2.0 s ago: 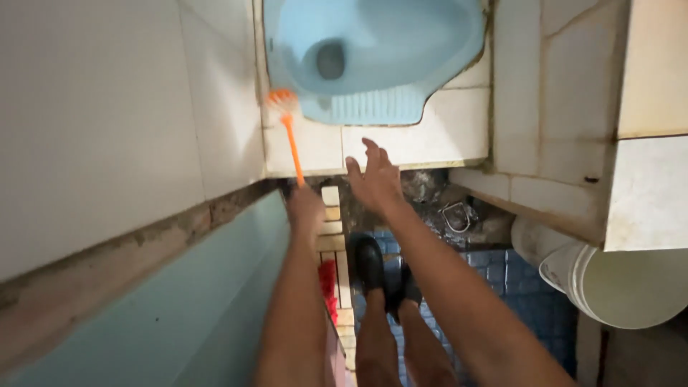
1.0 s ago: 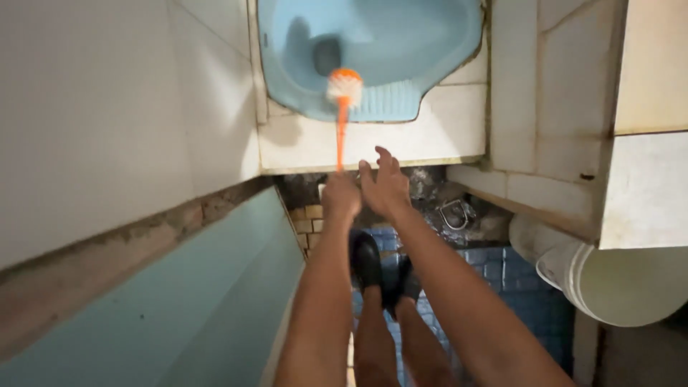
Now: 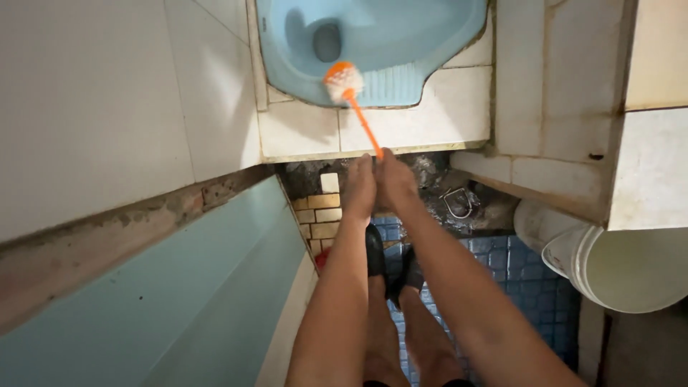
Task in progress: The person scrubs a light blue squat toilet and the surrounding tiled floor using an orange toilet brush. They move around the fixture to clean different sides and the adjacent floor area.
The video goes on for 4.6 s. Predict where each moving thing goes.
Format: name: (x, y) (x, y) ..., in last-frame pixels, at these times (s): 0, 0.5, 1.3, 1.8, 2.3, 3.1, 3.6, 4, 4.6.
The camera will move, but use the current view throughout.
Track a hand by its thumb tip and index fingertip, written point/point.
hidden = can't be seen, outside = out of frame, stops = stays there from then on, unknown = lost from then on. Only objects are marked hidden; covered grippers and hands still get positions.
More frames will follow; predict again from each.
orange toilet brush: (363, 121) (376, 105) (407, 120) (411, 124) (347, 134) (360, 134) (370, 132) (378, 132) (388, 93)
left hand: (363, 156)/(369, 158) (340, 160)/(351, 166) (344, 159)/(346, 157) (352, 160)/(353, 157) (343, 161)/(353, 162) (362, 159)/(368, 160) (376, 161)/(383, 165) (377, 162)/(380, 164) (384, 157)/(388, 159)
right hand: (384, 159)/(391, 155) (384, 149)/(390, 138) (394, 169)/(405, 168) (405, 169)/(411, 164) (364, 181)/(372, 153) (366, 174)/(373, 156) (384, 177)/(389, 158) (391, 179)/(396, 162) (401, 144)/(405, 133)

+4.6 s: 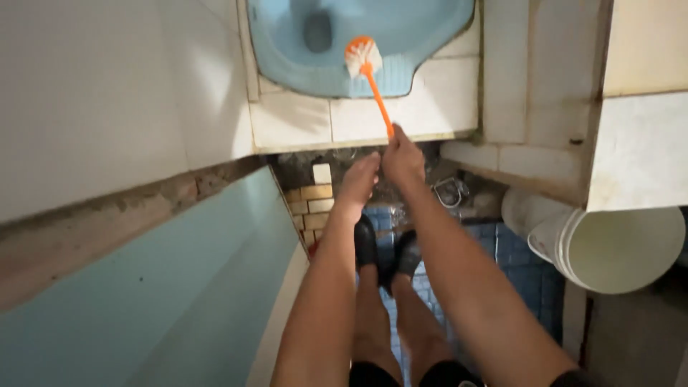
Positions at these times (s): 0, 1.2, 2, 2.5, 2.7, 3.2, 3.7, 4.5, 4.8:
orange toilet brush: (377, 96) (387, 139) (411, 131) (395, 131) (369, 129) (354, 130) (341, 113) (391, 109) (412, 124)
left hand: (375, 158)/(378, 160) (383, 174)/(384, 173) (390, 175)/(382, 172) (386, 178)/(377, 180) (372, 172)/(369, 178) (372, 170)/(370, 177) (347, 161)/(357, 172) (362, 157)/(365, 163) (422, 169)/(417, 171)
right hand: (391, 145)/(394, 134) (401, 188)/(405, 172) (400, 183)/(412, 168) (381, 193)/(395, 170) (374, 182)/(385, 159) (368, 187)/(377, 167) (359, 172)/(363, 149) (396, 160)/(406, 142) (426, 166)/(436, 150)

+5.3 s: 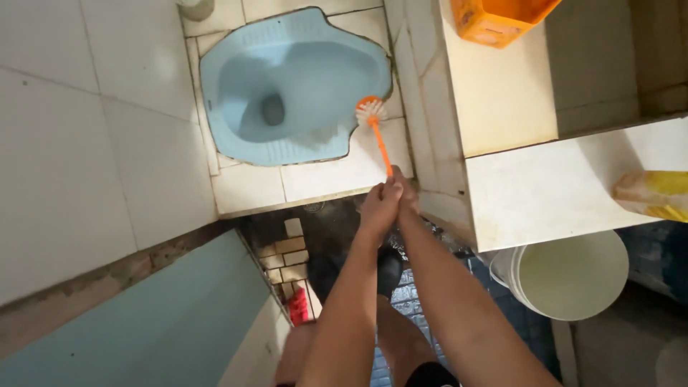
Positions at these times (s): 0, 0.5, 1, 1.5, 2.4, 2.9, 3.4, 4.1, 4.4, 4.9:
orange toilet brush: (381, 140) (387, 139) (378, 87) (370, 119) (414, 77) outside outside outside outside outside
orange hexagonal water dipper: (500, 15) (500, 15) (500, 15) (500, 15) (500, 15) (522, 0) (569, 19) (502, 84) (490, 74) outside
left hand: (396, 186)/(387, 186) (398, 171)/(386, 174) (374, 119)/(382, 133) (383, 154)/(389, 159) (449, 72)/(432, 69) (473, 17)/outside outside outside outside outside
right hand: (383, 201)/(390, 191) (402, 161)/(395, 167) (383, 121)/(384, 114) (384, 158)/(393, 143) (504, 81)/(487, 108) (542, 29)/(541, 25) (578, 38)/(581, 52) (488, 57)/(500, 74) (488, 59)/(479, 69) outside

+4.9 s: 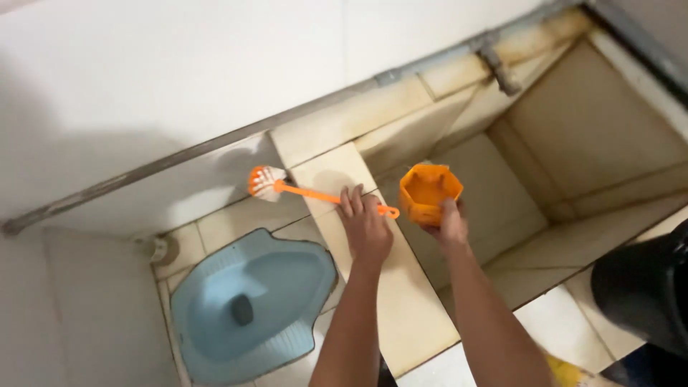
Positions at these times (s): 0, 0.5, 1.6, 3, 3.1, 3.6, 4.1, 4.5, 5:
orange toilet brush: (317, 195) (242, 311) outside outside outside outside (360, 284) (349, 221) (363, 177)
orange hexagonal water dipper: (430, 193) (312, 244) (297, 193) (506, 301) (516, 294) (492, 299) stops
left hand: (380, 211)/(375, 197) (244, 303)/(240, 295) outside outside outside outside (350, 368)/(338, 339) (344, 249)/(338, 244) (348, 198)/(350, 200)
right hand: (448, 193)/(448, 187) (329, 269)/(321, 241) (263, 197)/(297, 199) (529, 356)/(538, 344) (541, 355)/(548, 345) outside (371, 324)/(370, 328) (355, 247)/(367, 253) (367, 200)/(375, 195)

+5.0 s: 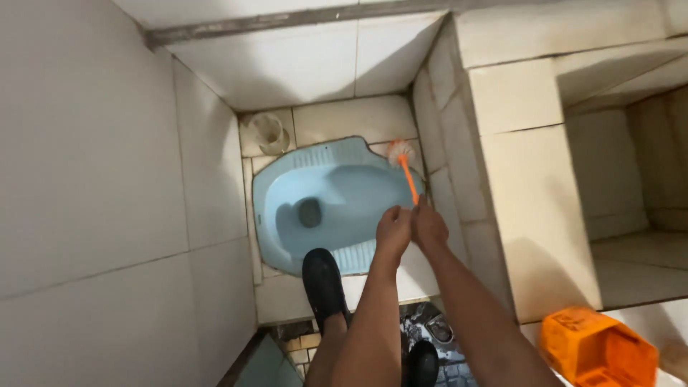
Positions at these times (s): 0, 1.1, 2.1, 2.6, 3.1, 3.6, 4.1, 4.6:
orange toilet brush: (409, 175) (396, 141) (413, 109) (408, 123) (414, 114) (413, 121) (397, 142) (389, 126)
left hand: (403, 209)/(397, 206) (380, 189)/(385, 191) (386, 155)/(397, 161) (409, 143)/(420, 148) (404, 129)/(418, 135) (414, 141)/(421, 150) (400, 147)/(404, 159) (383, 140)/(392, 152)
right hand: (416, 207)/(421, 198) (404, 169)/(406, 165) (420, 141)/(418, 136) (413, 142)/(405, 145) (420, 127)/(417, 132) (416, 131)/(416, 140) (398, 148)/(394, 154) (392, 136)/(388, 143)

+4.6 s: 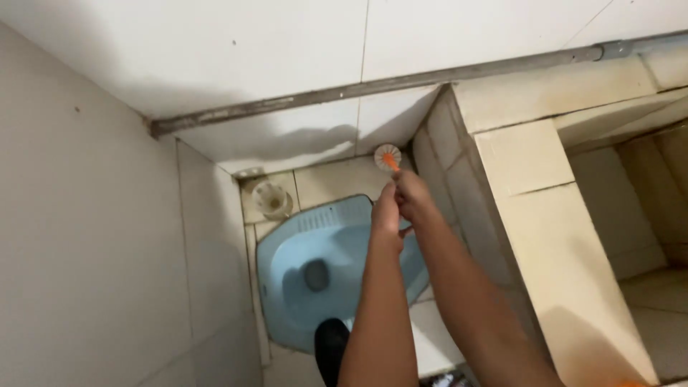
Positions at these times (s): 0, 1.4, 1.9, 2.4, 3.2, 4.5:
orange toilet brush: (394, 167) (381, 162) (395, 164) (409, 162) (396, 150) (329, 171)
left hand: (390, 183)/(400, 193) (380, 178)/(392, 186) (397, 173)/(406, 182) (403, 182)/(407, 192) (379, 176)/(391, 188) (324, 197)/(344, 200)
right hand: (398, 176)/(395, 183) (394, 169)/(388, 173) (404, 169)/(401, 171) (417, 171)/(418, 172) (415, 166)/(424, 178) (345, 173)/(348, 178)

